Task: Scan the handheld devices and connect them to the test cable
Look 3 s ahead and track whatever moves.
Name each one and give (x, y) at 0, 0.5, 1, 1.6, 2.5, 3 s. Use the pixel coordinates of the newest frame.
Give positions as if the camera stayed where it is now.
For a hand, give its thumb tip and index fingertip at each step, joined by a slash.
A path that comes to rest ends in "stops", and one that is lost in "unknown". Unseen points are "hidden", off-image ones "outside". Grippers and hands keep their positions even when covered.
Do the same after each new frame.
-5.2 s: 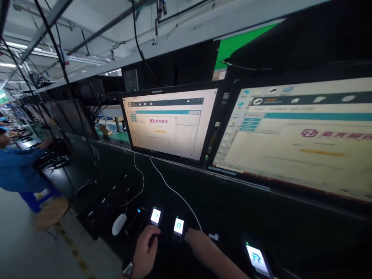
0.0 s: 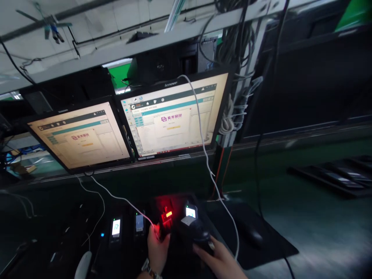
black barcode scanner: (195, 231) (219, 210) (219, 226) (220, 233) hidden hidden
black handheld device: (166, 215) (165, 224) (149, 229) (153, 233) (161, 213) (161, 215)
white test cable with tie: (212, 175) (212, 175) (198, 170) (193, 189) (206, 185) (192, 187)
left hand: (170, 234)/(160, 234) (164, 230)/(157, 224) (145, 223)/(155, 223) (147, 221)/(161, 220) (157, 206)/(162, 210) (155, 213)/(154, 212)
right hand: (192, 244)/(193, 242) (212, 217)/(216, 217) (213, 219)/(219, 220) (176, 235)/(167, 236) (176, 218)/(171, 219) (176, 218)/(175, 224)

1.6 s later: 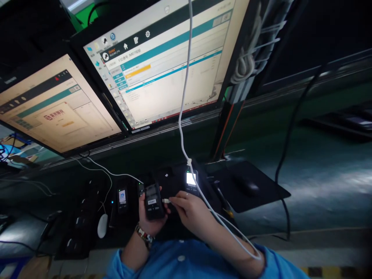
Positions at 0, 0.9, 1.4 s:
black handheld device: (153, 201) (161, 182) (162, 183)
white test cable with tie: (189, 162) (207, 153) (190, 156)
left hand: (147, 192)/(160, 189) (156, 176)/(162, 179) (156, 182)/(155, 182)
right hand: (175, 201)/(167, 202) (175, 184)/(171, 186) (176, 184)/(176, 188)

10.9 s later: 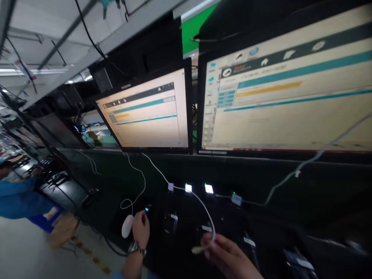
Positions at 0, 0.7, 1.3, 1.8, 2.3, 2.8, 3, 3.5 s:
black handheld device: (170, 229) (172, 231) (171, 230) (177, 236) (176, 237) (171, 228) (166, 224) (161, 220)
white test cable: (189, 191) (176, 189) (174, 188) (173, 189) (172, 189) (184, 185) (178, 188) (175, 188)
left hand: (146, 217)/(149, 213) (171, 229)/(178, 227) (173, 225)/(174, 227) (181, 236)/(180, 233) (179, 234)/(178, 230) (168, 221)/(174, 225) (170, 226)/(172, 226) (179, 232)/(161, 214)
right hand: (208, 238)/(203, 240) (186, 234)/(186, 237) (184, 250)/(178, 246) (188, 247)/(195, 253) (188, 243)/(195, 249) (192, 233)/(186, 232) (185, 239)/(180, 244) (181, 241)/(180, 250)

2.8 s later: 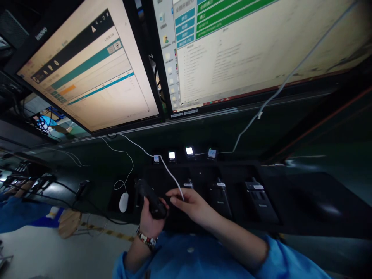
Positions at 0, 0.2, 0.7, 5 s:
black handheld device: (152, 200) (148, 197) (144, 195) (155, 191)
white test cable: (158, 157) (154, 161) (152, 162) (152, 157)
black device tray: (182, 156) (182, 156) (182, 156) (184, 131)
left hand: (148, 195)/(156, 195) (151, 198)/(155, 196) (162, 199)/(145, 189) unknown
right hand: (169, 199)/(165, 199) (165, 205)/(161, 211) (163, 207)/(164, 214) (198, 140)/(199, 137)

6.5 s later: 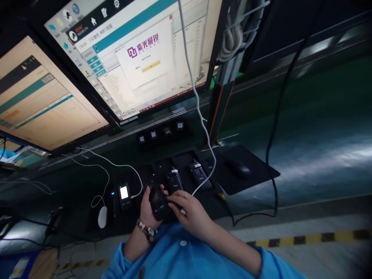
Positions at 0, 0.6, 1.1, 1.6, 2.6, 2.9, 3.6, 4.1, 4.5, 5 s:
black handheld device: (159, 202) (162, 203) (164, 206) (164, 205) (146, 185) (147, 177) (149, 185) stops
black handheld device: (174, 181) (174, 181) (174, 181) (174, 181) (174, 181) (174, 178) (171, 184) (168, 193) (167, 195) (170, 202)
white test cable with tie: (203, 119) (206, 118) (188, 121) (193, 121) (191, 119) (204, 114) (198, 113) (194, 116) stops
left hand: (150, 185)/(160, 187) (158, 188)/(166, 193) (163, 192)/(164, 193) (164, 191)/(162, 192) (146, 176)/(144, 175) (159, 183)/(153, 173) (172, 186)/(170, 181) (161, 188)/(174, 187) (164, 185)/(174, 191) (171, 193)/(172, 192)
right hand: (171, 203)/(165, 200) (175, 214)/(170, 210) (175, 211)/(179, 212) (175, 212)/(177, 214) (184, 197)/(181, 192) (175, 188)/(179, 174) (179, 195)/(176, 190) (176, 208)/(176, 195) (175, 214)/(174, 200) (180, 209)/(183, 211)

